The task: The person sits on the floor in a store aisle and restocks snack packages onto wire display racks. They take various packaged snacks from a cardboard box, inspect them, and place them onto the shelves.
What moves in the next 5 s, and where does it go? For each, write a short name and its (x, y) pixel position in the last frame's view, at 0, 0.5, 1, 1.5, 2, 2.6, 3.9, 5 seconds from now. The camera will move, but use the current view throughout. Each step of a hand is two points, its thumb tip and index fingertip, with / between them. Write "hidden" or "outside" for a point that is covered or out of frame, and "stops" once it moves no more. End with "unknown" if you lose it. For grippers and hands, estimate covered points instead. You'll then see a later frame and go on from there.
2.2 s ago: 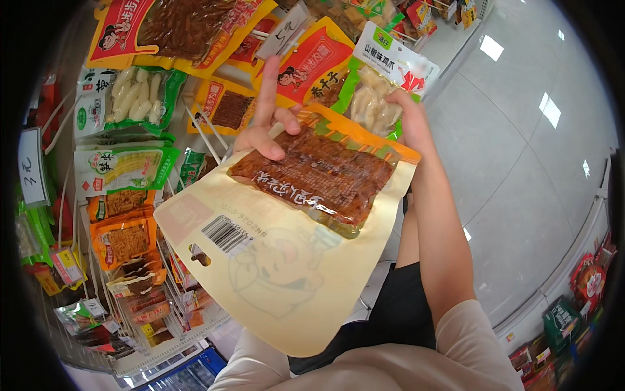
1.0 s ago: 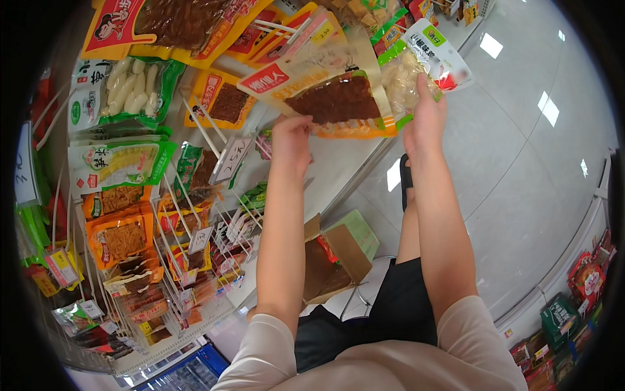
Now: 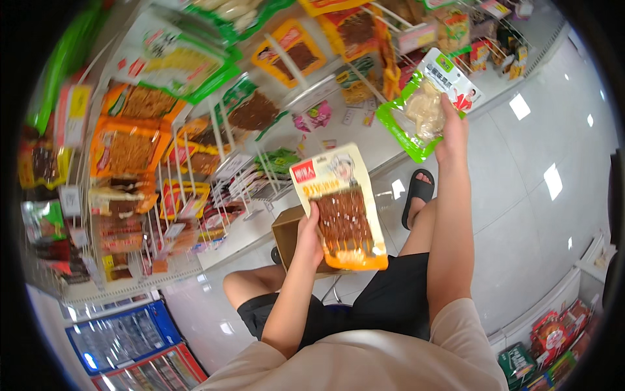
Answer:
cream and orange snack pouch: (340, 208) (296, 271) (276, 266) (278, 263) (264, 295) (186, 338) hidden (218, 298)
green and white chicken feet pouch: (428, 104) (378, 63) (337, 222) (312, 262) (349, 226) (125, 80) hidden hidden
left hand: (312, 202)/(327, 198) (270, 270)/(283, 261) (256, 275)/(269, 263) (259, 269)/(272, 255) (247, 280)/(264, 277) (135, 308)/(156, 266) unknown
right hand: (445, 97)/(443, 94) (393, 57)/(402, 47) (338, 215)/(342, 199) (317, 258)/(320, 244) (376, 239)/(382, 198) (126, 117)/(171, 39) unknown

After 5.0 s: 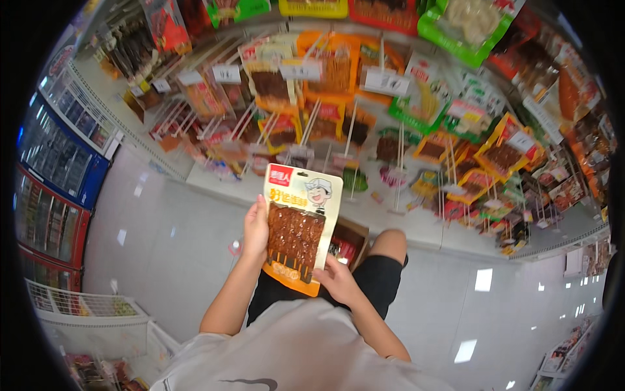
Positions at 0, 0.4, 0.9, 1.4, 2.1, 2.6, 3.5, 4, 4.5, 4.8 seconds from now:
cream and orange snack pouch: (298, 229) (333, 241) (321, 226) (318, 221) (234, 145) (246, 121) (257, 95) (268, 92) stops
open cardboard box: (347, 244) (347, 244) (347, 244) (347, 244) (347, 244) (347, 244) (347, 244) (347, 244) (327, 244) (325, 252)
left hand: (261, 199)/(277, 200) (315, 261)/(316, 252) (309, 244)/(310, 239) (301, 244)/(303, 240) (228, 175)/(225, 163) (233, 149)/(233, 137) (241, 112)/(238, 114) (266, 199)/(264, 195) (294, 263)/(298, 256) (298, 255)/(298, 244)
right hand: (316, 268)/(312, 255) (339, 266)/(333, 268) (328, 261)/(326, 261) (325, 256)/(325, 256) (240, 92)/(243, 73) (239, 87)/(243, 58) (289, 247)/(289, 223) (314, 286)/(313, 274) (322, 276)/(321, 269) (317, 285)/(315, 281)

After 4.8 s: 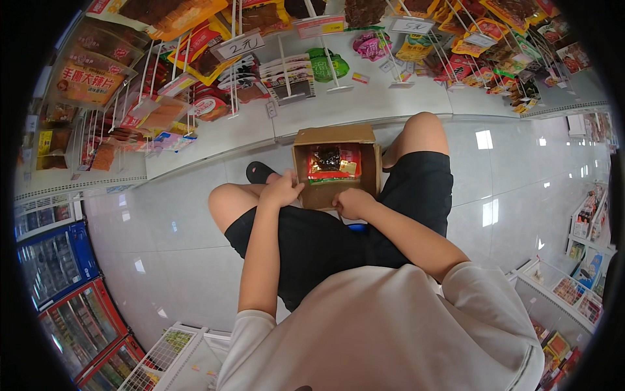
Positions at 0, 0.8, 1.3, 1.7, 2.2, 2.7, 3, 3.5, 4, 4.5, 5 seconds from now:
open cardboard box: (337, 166) (360, 173) (360, 204) (364, 203) (386, 206) (378, 175) (347, 179) (332, 171) (332, 178) (334, 147) (334, 156)
red shredded beef pouch: (334, 161) (334, 161) (315, 179) (308, 178) (319, 177) (366, 164) (418, 158) (370, 143) (374, 125) (397, 139) (386, 136)
left hand: (304, 183)/(296, 170) (327, 172)/(312, 181) (306, 223)/(291, 247) (309, 216)/(294, 239) (334, 215)/(315, 235) (337, 160)/(316, 173) (314, 164)/(306, 176) (314, 156)/(301, 146) (320, 200)/(303, 180) (313, 181)/(298, 166) (314, 198)/(297, 193)
right hand: (342, 209)/(337, 204) (356, 195)/(354, 187) (319, 170)/(316, 151) (319, 199)/(319, 185) (336, 196)/(341, 180) (384, 173)/(386, 158) (452, 171)/(443, 153) (414, 143)/(392, 134) (406, 123)/(385, 115) (429, 141)/(415, 131) (420, 140)/(406, 131)

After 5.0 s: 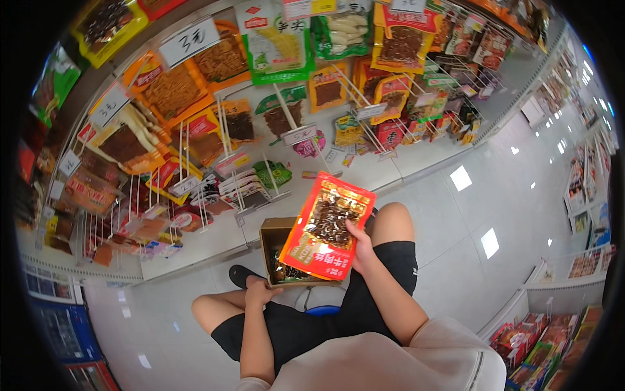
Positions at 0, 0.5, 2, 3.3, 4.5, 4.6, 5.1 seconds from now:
open cardboard box: (291, 252) (283, 280) stops
red shredded beef pouch: (330, 225) (299, 224) (314, 229) (299, 257) (326, 276) (327, 272) (277, 273)
red shredded beef pouch: hidden hidden (257, 239) (255, 269) (193, 254) (189, 250) (207, 227)
orange snack pouch: hidden hidden (345, 200) (322, 243) hidden hidden (332, 287)
left hand: (284, 291)/(270, 289) (263, 272)/(263, 273) (253, 258)/(255, 251) (248, 293)/(253, 287) (170, 267)/(158, 261) (164, 268)/(152, 262) (193, 243)/(191, 223)
right hand: (349, 222)/(338, 217) (317, 222)/(308, 214) (343, 216)/(334, 214) (335, 233)/(325, 230) (300, 212)/(281, 204) (303, 210)/(284, 201) (306, 227)/(292, 211)

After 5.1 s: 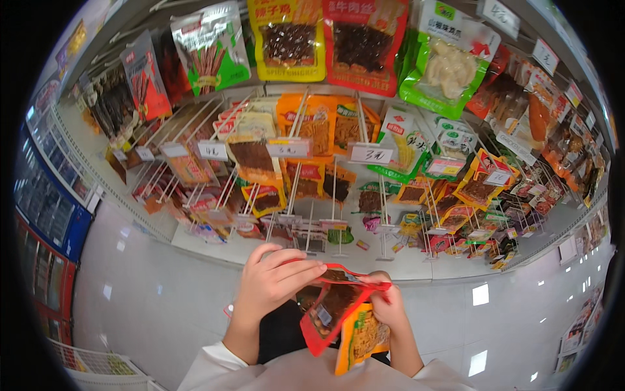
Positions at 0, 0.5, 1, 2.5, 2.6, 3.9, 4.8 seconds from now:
red shredded beef pouch: (332, 313) (373, 322) (344, 324) (334, 326) (336, 328) (387, 64) (390, 96)
red shredded beef pouch: (327, 274) (343, 273) (331, 247) (363, 23) (359, 30) (328, 4) (341, 23)
orange snack pouch: (363, 335) (416, 361) (399, 356) (391, 347) (393, 347) (478, 149) (472, 141)
left hand: (309, 277)/(320, 267) (331, 307)/(334, 280) (313, 287)/(319, 268) (306, 52)/(318, 70) (303, 50)/(315, 68) (302, 72)/(312, 66) (314, 61)/(323, 73)
right hand: (365, 292)/(363, 280) (378, 295)/(380, 281) (361, 308)/(355, 290) (341, 290)/(320, 306) (347, 292)/(323, 305) (448, 25)/outside (437, 16)/outside

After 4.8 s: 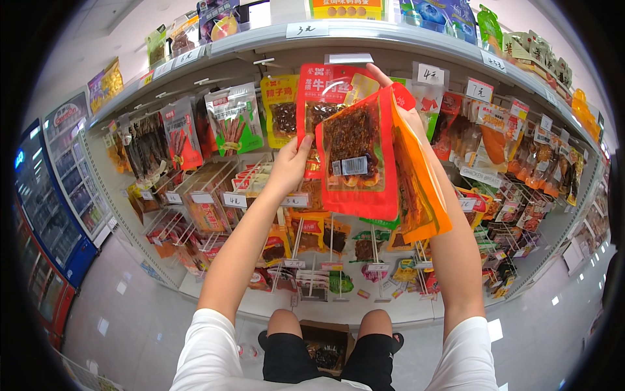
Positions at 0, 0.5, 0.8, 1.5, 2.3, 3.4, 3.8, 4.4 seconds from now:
red shredded beef pouch: (357, 156) (347, 165) (389, 112) (334, 147) (355, 134) (353, 122) (336, 113) (348, 117)
red shredded beef pouch: (327, 106) (326, 114) (340, 108) (340, 108) hidden hidden hidden hidden
orange snack pouch: (418, 176) (394, 183) (382, 185) (394, 233) (417, 222) (422, 218) (407, 221) (384, 204)
left hand: (310, 135)/(318, 143) (306, 123)/(300, 125) (355, 143)/(350, 120) (310, 127)/(317, 123) (327, 102)/(334, 66) (348, 148)/(352, 118) (352, 142)/(346, 117) (376, 216)/(376, 202)
right hand: (382, 96)/(370, 72) (377, 107)/(366, 88) (380, 109)/(364, 102) (369, 157)/(360, 166) (380, 153)/(375, 155) (404, 143)/(390, 138) (407, 146)/(398, 135) (407, 144)/(399, 136)

